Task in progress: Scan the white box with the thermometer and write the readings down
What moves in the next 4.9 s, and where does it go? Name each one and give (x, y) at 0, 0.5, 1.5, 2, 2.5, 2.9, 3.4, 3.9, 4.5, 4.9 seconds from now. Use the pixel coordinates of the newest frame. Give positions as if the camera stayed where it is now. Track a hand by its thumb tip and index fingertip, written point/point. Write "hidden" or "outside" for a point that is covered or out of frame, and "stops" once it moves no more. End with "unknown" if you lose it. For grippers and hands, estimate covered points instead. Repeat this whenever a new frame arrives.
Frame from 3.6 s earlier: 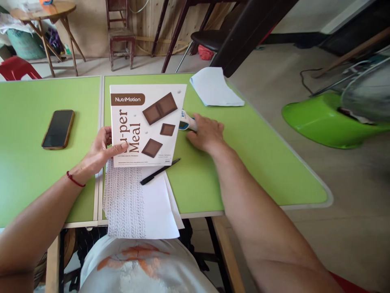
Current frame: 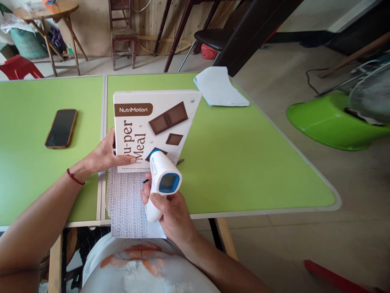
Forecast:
white NutriMotion box: (155, 130) (155, 130) (154, 130) (136, 102) (133, 108) stops
white and blue infrared thermometer: (162, 181) (162, 182) (219, 128) (193, 140) (198, 142) stops
black pen: (146, 181) (146, 181) (146, 181) (146, 181) (162, 175) (233, 163) (183, 151) stops
left hand: (139, 164)/(135, 140) (139, 164)/(134, 143) (137, 164)/(133, 137) (129, 142)/(118, 121) (122, 139)/(112, 114) (133, 155)/(127, 142) (157, 205)/(157, 171) stops
right hand: (150, 193)/(146, 194) (149, 194)/(149, 193) (198, 149)/(203, 137) (189, 146)/(196, 139) (175, 166)/(168, 169) (187, 150)/(189, 151) (160, 150)/(162, 152) (159, 150)/(162, 154) stops

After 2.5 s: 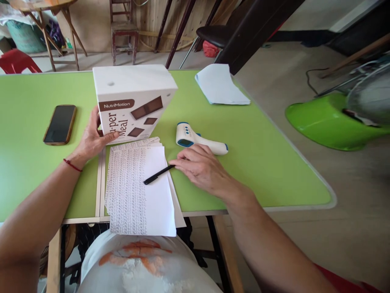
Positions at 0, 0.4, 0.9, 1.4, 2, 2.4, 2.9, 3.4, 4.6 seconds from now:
black pen: (162, 172) (236, 159) (185, 148) (183, 149) (184, 149) stops
left hand: (122, 136)/(111, 110) (132, 152)/(127, 139) (156, 203)/(156, 169) (153, 201)/(156, 168) stops
right hand: (175, 163)/(167, 167) (187, 148)/(189, 148) (160, 147)/(162, 149) (159, 148)/(161, 152) (160, 148)/(163, 152) (160, 148)/(163, 153) stops

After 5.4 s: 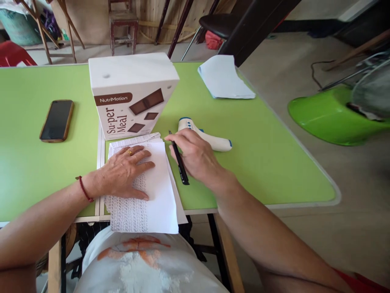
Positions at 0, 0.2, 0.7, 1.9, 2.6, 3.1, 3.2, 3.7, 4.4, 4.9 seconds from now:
white NutriMotion box: (132, 95) (132, 95) (128, 98) (144, 131) (149, 139) (148, 140) stops
white and blue infrared thermometer: (202, 136) (202, 136) (202, 136) (193, 132) (176, 211) (168, 206) (166, 205) (163, 205) stops
black pen: (179, 160) (169, 160) (166, 161) (166, 161) hidden hidden hidden hidden hidden hidden
left hand: (147, 197)/(152, 166) (151, 178)/(147, 162) (122, 127)/(106, 103) (130, 162)/(135, 143) (133, 174)/(141, 153) (131, 172)/(138, 151) (132, 173)/(138, 151) (130, 173)/(139, 149) (131, 174)/(143, 140) (130, 174)/(141, 142)
right hand: (172, 144)/(162, 140) (176, 146)/(163, 143) (154, 187)/(153, 164) (196, 143)/(192, 130) (153, 224)/(153, 217) (148, 216)/(146, 212) (147, 216)/(144, 212) (144, 214)/(144, 216) (144, 215)/(141, 199) (144, 215)/(141, 199)

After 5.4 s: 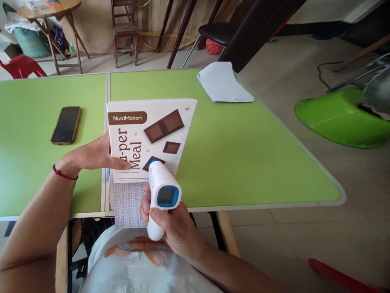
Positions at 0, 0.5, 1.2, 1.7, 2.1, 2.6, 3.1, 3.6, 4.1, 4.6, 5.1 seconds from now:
white and blue infrared thermometer: (162, 195) (161, 197) (160, 196) (160, 199) (176, 214) (160, 197) (172, 210) (161, 196) stops
left hand: (135, 172)/(145, 142) (136, 172)/(146, 143) (132, 173)/(140, 149) (132, 174)/(140, 149) (133, 177)/(146, 144) (134, 172)/(142, 153) (131, 173)/(143, 146) (134, 171)/(144, 145) (133, 172)/(142, 145) stops
right hand: (147, 208)/(146, 212) (147, 207)/(146, 209) (147, 211)/(142, 201) (144, 213)/(140, 200) (149, 235)/(149, 217) (145, 215)/(139, 202) (148, 238)/(146, 217) (148, 213)/(141, 202) (147, 214)/(142, 203) (147, 213)/(141, 200) (147, 213)/(141, 204)

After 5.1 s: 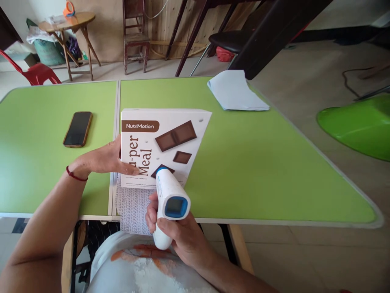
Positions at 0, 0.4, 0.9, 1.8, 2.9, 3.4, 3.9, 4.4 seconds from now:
left hand: (142, 178)/(151, 152) (142, 179)/(149, 158) (144, 179)/(150, 158) (146, 178)/(152, 159) stops

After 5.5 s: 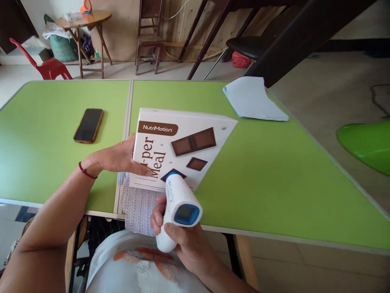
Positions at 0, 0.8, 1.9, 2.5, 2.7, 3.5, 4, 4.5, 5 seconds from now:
white NutriMotion box: (178, 150) (179, 106) (161, 108) stops
white and blue infrared thermometer: (179, 209) (254, 173) (227, 154) stops
black pen: hidden (189, 173) (185, 176) (211, 163) (206, 163) stops
left hand: (155, 180)/(162, 160) (151, 149)/(146, 119) (161, 188)/(164, 170) (157, 191)/(163, 172) stops
right hand: (164, 222)/(158, 204) (216, 191)/(222, 173) (202, 165)/(188, 169) (176, 157)/(177, 156) (175, 157)/(179, 159) (175, 156)/(177, 161) (176, 156)/(178, 160) stops

